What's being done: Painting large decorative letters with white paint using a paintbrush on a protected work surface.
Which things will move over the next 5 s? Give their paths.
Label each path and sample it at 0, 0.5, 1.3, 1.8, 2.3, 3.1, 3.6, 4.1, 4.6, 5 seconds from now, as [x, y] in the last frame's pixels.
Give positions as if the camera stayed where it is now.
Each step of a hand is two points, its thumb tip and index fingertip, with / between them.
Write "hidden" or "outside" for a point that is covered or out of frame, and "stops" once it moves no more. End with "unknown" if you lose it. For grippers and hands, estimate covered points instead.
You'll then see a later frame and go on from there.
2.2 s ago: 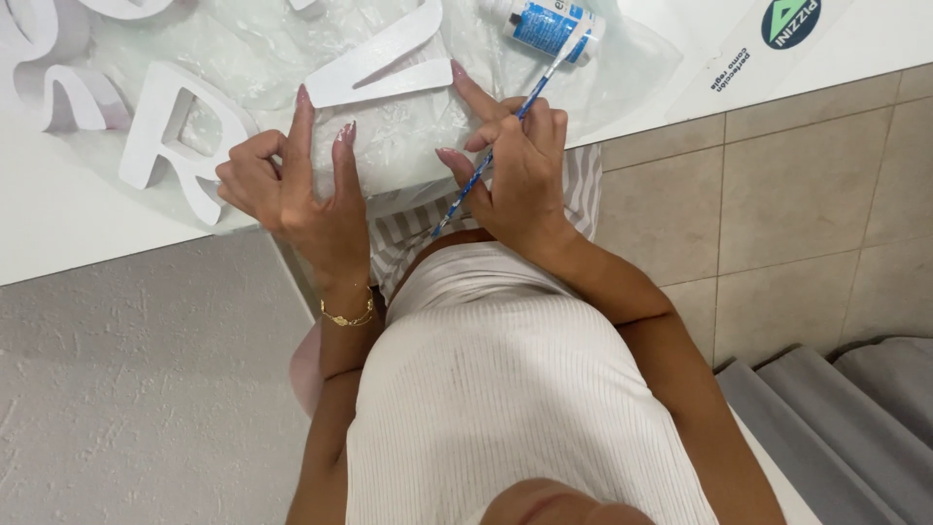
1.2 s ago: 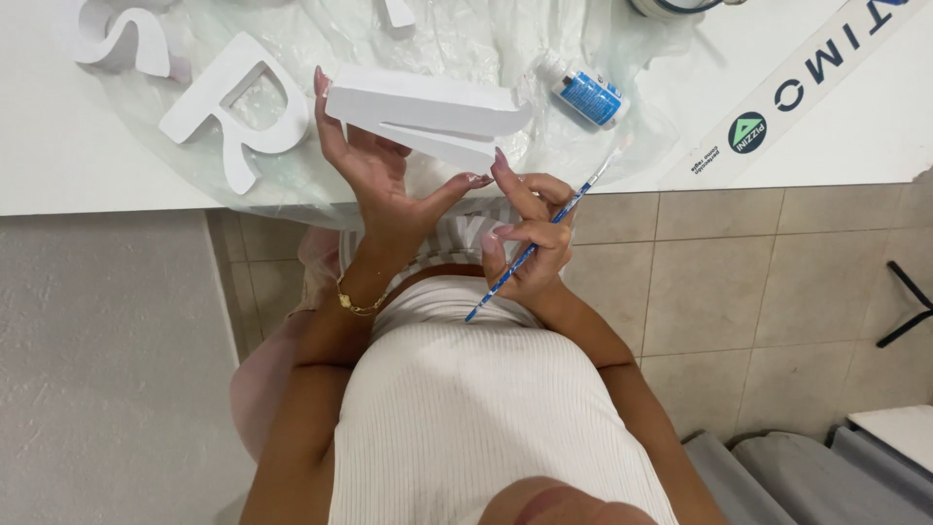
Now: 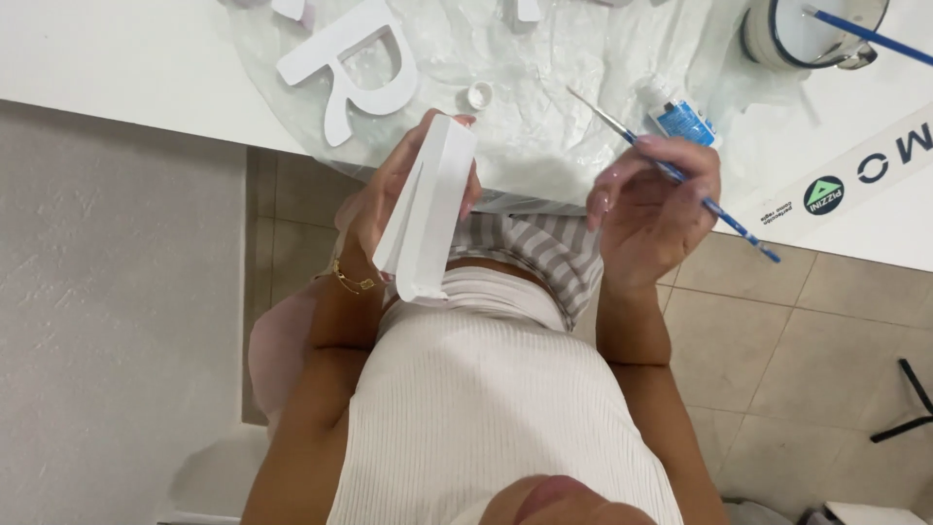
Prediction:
white decorative letter with narrow V-shaped gap: [427, 209] [423, 156] [437, 169] [435, 176] [435, 176] [438, 175] [465, 178] [564, 200] [373, 172] [424, 163]
blue paint-stained paintbrush: [676, 175] [574, 121] [547, 145] [547, 144] [553, 133] [561, 105] [681, 155] [835, 135] outside [672, 147]
left hand: [398, 263]/[455, 114] [397, 118]/[415, 79] [416, 200]/[426, 88] [427, 236]/[426, 93] [429, 247]/[425, 93] [434, 238]/[428, 95] [473, 260]/[424, 90] [558, 247]/[512, 126] [343, 138]/[334, 84] [390, 143]/[393, 83]
right hand: [718, 191]/[652, 139] [539, 100]/[531, 107] [521, 115]/[514, 123] [523, 115]/[514, 125] [521, 108]/[512, 115] [517, 89]/[515, 103] [708, 153]/[669, 146] outside outside/[916, 63] [661, 131]/[628, 131]

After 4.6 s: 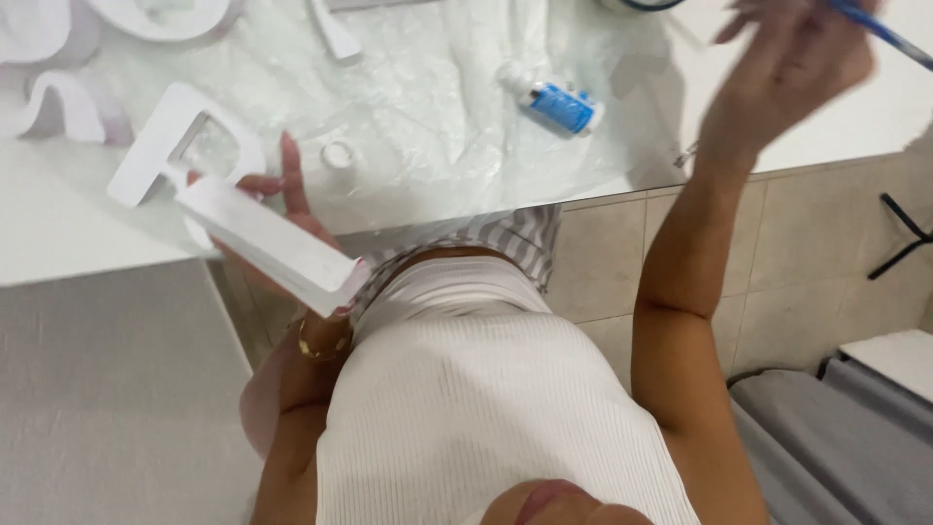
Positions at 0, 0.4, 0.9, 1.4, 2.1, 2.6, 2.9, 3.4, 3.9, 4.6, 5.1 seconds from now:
white decorative letter with narrow V-shaped gap: [273, 245] [301, 248] [319, 258] [339, 259] [342, 263] [353, 264] [356, 263] [364, 258] [371, 261] [355, 252] [371, 256]
blue paint-stained paintbrush: [867, 22] [532, 170] [419, 188] [424, 210] [441, 233] [442, 239] [450, 239] [437, 228] [422, 215] [410, 212] [409, 219]
small white paint cap: [337, 156] [337, 156] [338, 153] [349, 159] [362, 162] [369, 171] [371, 168] [367, 164] [365, 161] [363, 157] [372, 158]
left hand: [224, 228]/[193, 172] [257, 241]/[234, 178] [263, 219]/[265, 185] [293, 219]/[284, 186] [278, 220]/[276, 183] [274, 216]/[295, 193] [294, 235]/[292, 196] [326, 251]/[303, 207] [315, 218]/[327, 204] [312, 231]/[293, 181] [320, 235]/[309, 192]
right hand: outside [516, 156]/[487, 160] [375, 172]/[377, 174] [379, 190]/[377, 186] [402, 213]/[390, 204] [403, 216]/[393, 210] [414, 219]/[401, 210] [407, 205]/[397, 203] [387, 185]/[389, 189] [383, 173]/[383, 176] [389, 168]/[388, 177]

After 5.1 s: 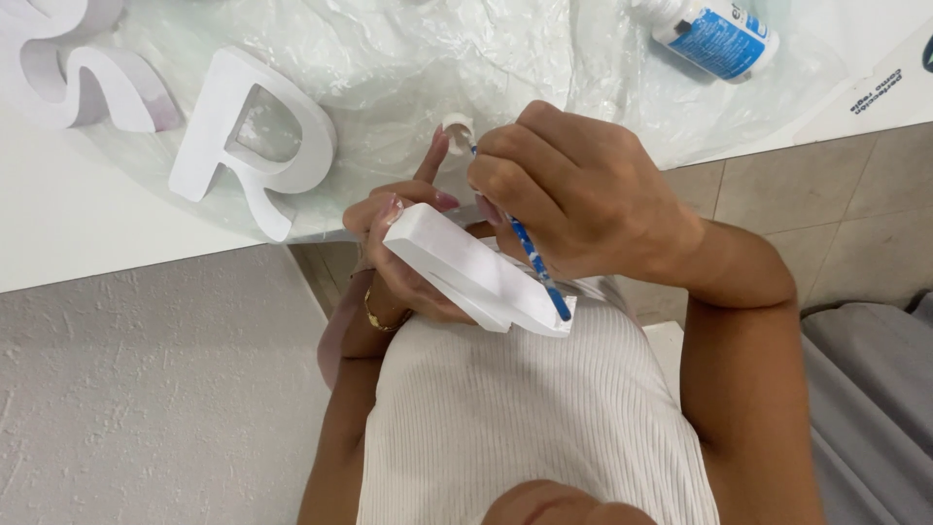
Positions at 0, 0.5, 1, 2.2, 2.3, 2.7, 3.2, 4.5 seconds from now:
white decorative letter with narrow V-shaped gap: [471, 271] [481, 273] [472, 278] [393, 271] [392, 266] [398, 266] [409, 271] [419, 248]
blue paint-stained paintbrush: [518, 229] [581, 144] [673, 176] [653, 249] [653, 267] [692, 280] [688, 325] [714, 277]
left hand: [411, 244]/[400, 202] [461, 277]/[412, 209] [485, 307]/[401, 213] [399, 202]/[426, 177] [404, 200]/[429, 171] [417, 204]/[447, 178] [429, 206]/[458, 181] [464, 200]/[460, 157]
right hand: [492, 164]/[492, 177] [515, 143]/[512, 142] [615, 155]/[583, 149] [608, 246]/[560, 242] [601, 259]/[550, 253] [623, 265]/[563, 255] [627, 297]/[585, 290] [660, 299]/[608, 268]

